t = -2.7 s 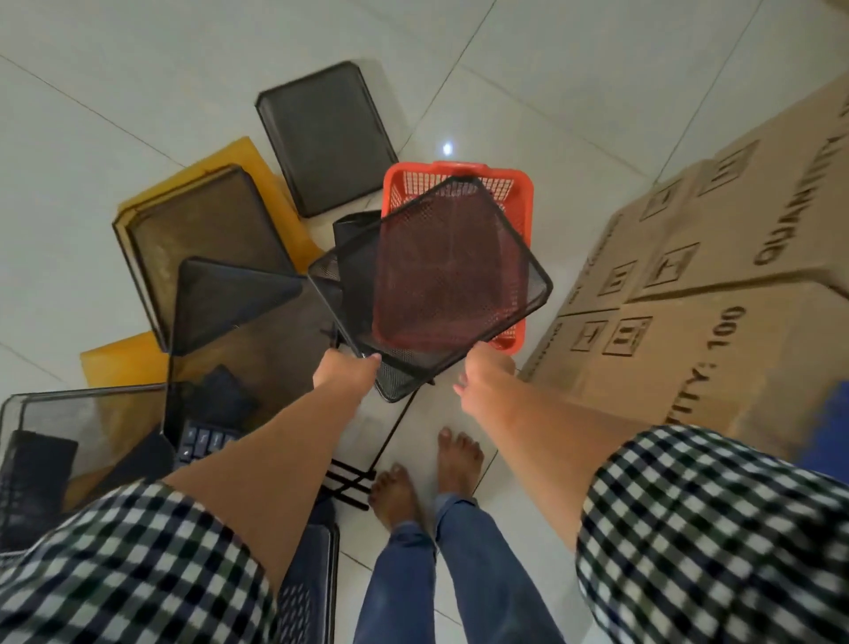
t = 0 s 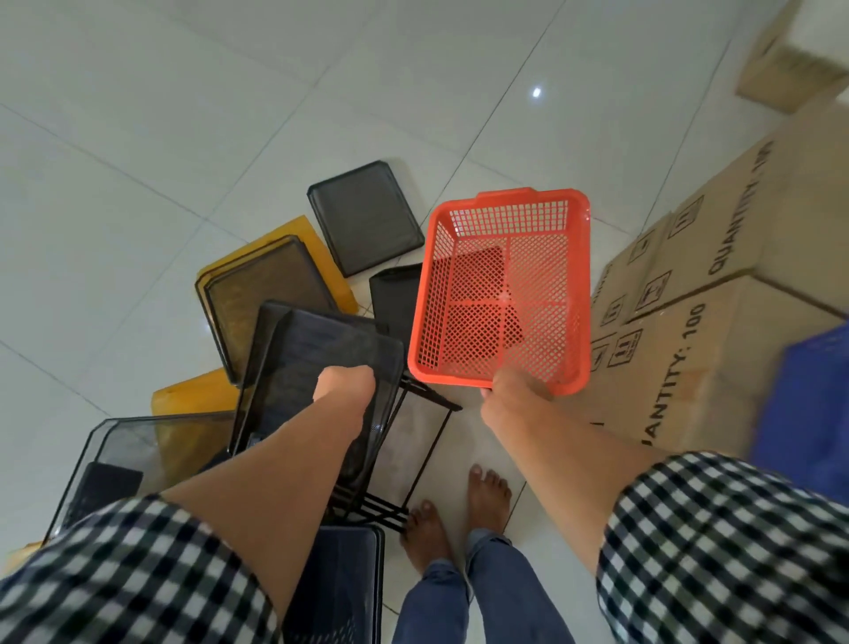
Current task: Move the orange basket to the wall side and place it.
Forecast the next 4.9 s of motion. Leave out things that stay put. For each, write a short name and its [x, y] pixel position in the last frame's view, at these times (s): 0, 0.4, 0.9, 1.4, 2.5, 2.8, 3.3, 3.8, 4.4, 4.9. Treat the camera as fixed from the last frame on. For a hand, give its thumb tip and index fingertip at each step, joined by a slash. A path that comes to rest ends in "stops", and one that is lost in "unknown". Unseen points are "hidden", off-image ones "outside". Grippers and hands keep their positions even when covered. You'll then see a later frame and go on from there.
orange plastic basket: [503, 292] [495, 227] [581, 134] outside outside outside outside outside outside outside
left hand: [360, 379]/[363, 384] [348, 181]/[274, 172] outside [764, 171]/[765, 152] outside outside outside outside outside outside
right hand: [503, 378]/[509, 378] [574, 354]/[577, 348] [847, 278]/[816, 276] outside outside outside outside outside outside outside

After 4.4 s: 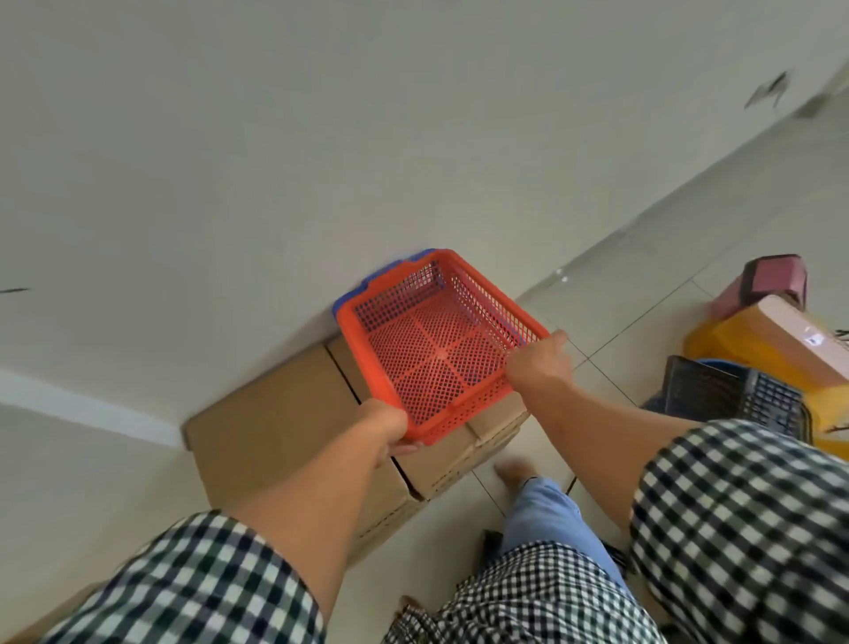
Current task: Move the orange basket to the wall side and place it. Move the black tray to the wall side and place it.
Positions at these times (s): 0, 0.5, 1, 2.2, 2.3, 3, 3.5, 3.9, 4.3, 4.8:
black mesh tray: [706, 573] [706, 573] [706, 573] [706, 573] [706, 573] [706, 573] [706, 573] [710, 578] [713, 582] [725, 589]
left hand: [394, 421]/[404, 420] [409, 409]/[403, 421] [419, 410]/[412, 412] [542, 627]/[543, 588] outside/[545, 607] outside outside/[651, 608] outside/[630, 610] outside/[621, 607] [646, 633]/[630, 607]
right hand: [527, 361]/[545, 347] [516, 363]/[531, 353] [486, 375]/[516, 358] outside outside outside [730, 633]/outside unknown

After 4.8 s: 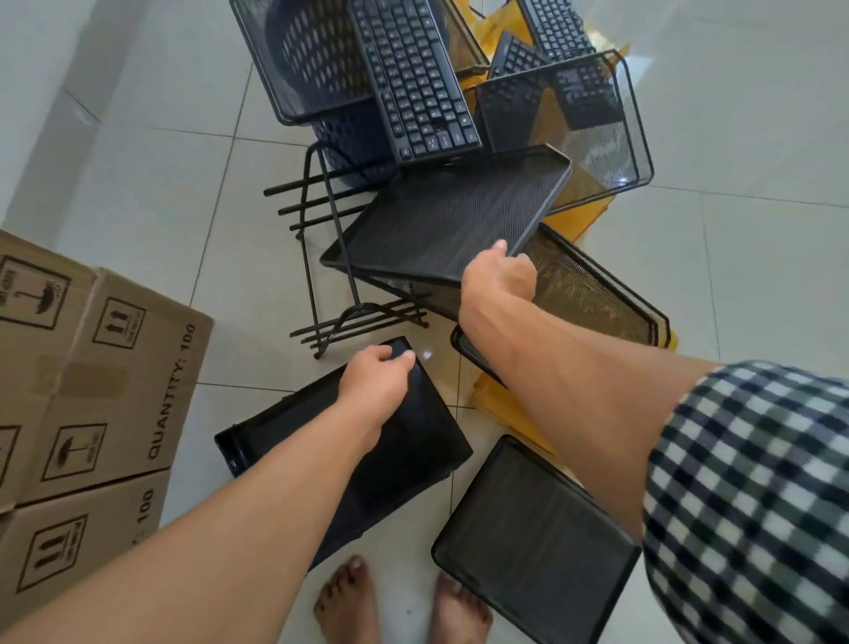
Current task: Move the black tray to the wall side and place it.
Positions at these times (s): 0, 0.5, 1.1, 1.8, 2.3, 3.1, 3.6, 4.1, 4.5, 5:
black mesh tray: [448, 215] [469, 268] [526, 363] [215, 493] hidden hidden hidden outside outside outside
left hand: [407, 351]/[386, 342] [437, 332]/[436, 316] [435, 429]/[410, 390] unknown
right hand: [503, 242]/[497, 255] [529, 337]/[516, 349] [687, 443]/[794, 468] unknown

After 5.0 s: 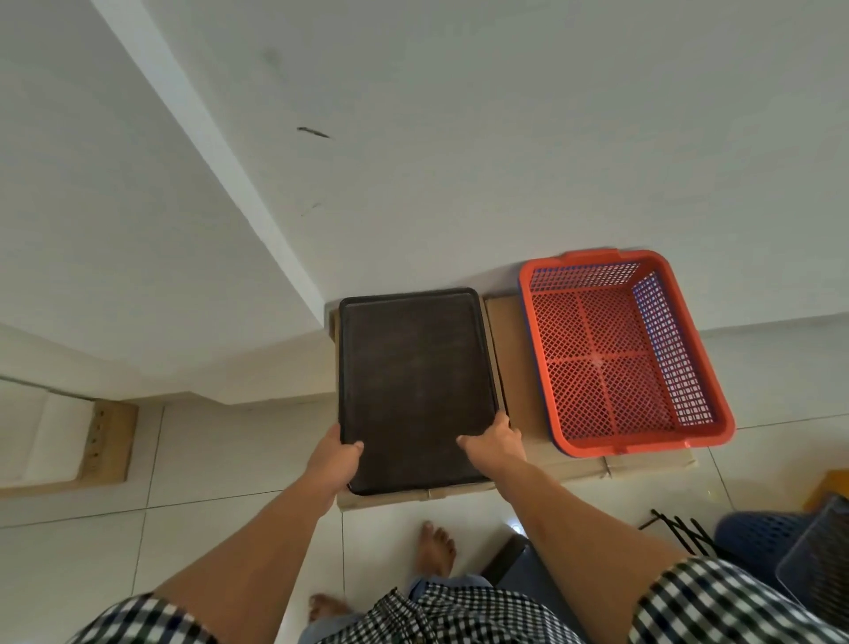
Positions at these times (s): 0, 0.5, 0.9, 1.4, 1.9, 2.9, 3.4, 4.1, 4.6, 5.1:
black mesh tray: [418, 389] [416, 389] [417, 388] [417, 388] [412, 372] stops
left hand: [356, 444]/[351, 427] [378, 463]/[357, 449] [372, 462]/[353, 451] [371, 464]/[355, 451] [387, 476]/[370, 432] outside outside outside outside outside
right hand: [460, 437]/[502, 413] [454, 452]/[495, 425] [459, 442]/[501, 436] [466, 435]/[506, 437] [477, 487]/[530, 479] outside outside outside outside outside

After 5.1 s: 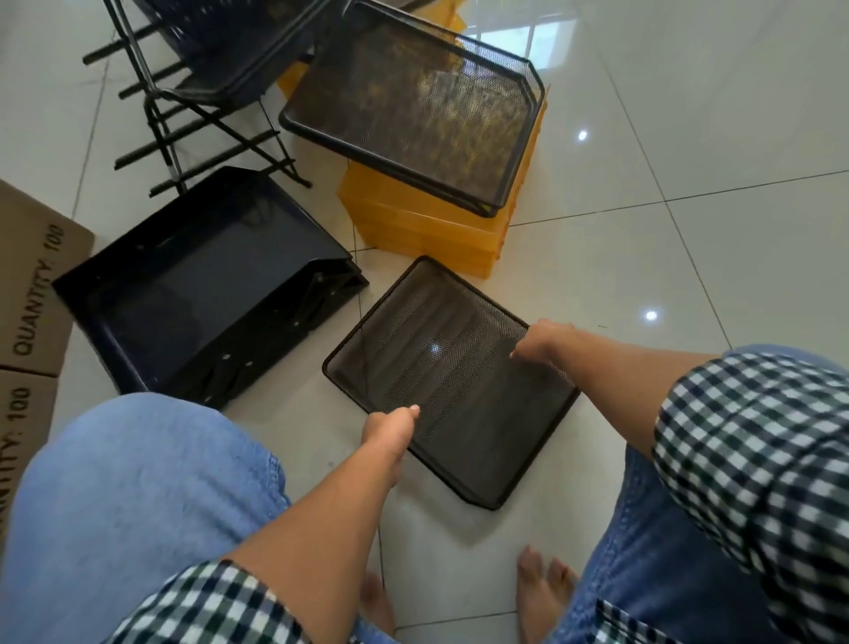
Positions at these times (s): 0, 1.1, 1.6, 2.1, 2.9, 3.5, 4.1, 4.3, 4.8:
black mesh tray: [452, 382] hidden hidden hidden hidden hidden outside outside outside
left hand: [417, 408]/[394, 418] outside unknown
right hand: [514, 349]/[538, 338] outside unknown

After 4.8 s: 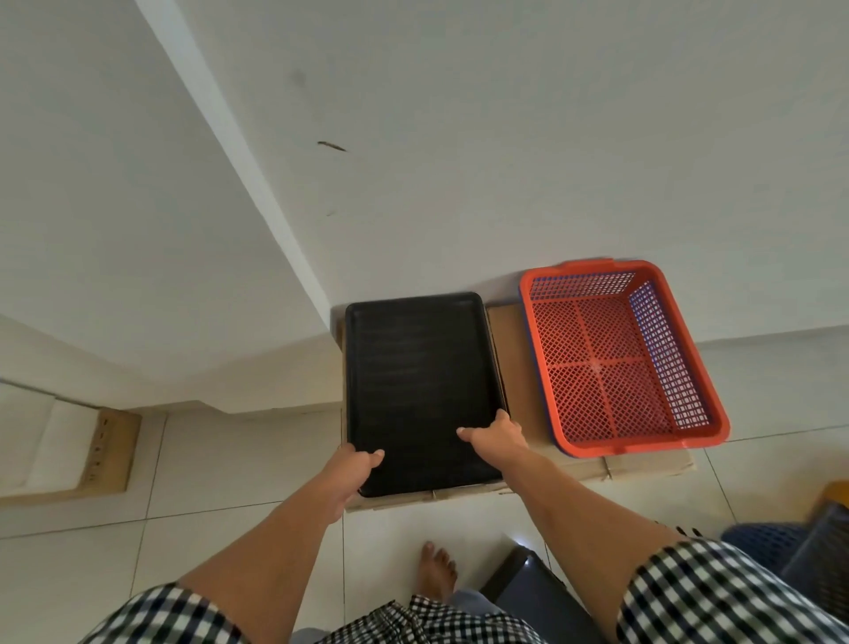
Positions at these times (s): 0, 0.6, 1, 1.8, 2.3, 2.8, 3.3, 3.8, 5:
left hand: [380, 454]/[363, 452] [386, 460]/[353, 440] [392, 463]/[370, 417] outside outside outside outside outside outside
right hand: [460, 426]/[501, 409] [458, 447]/[495, 421] [460, 481]/[509, 453] outside outside outside outside outside outside

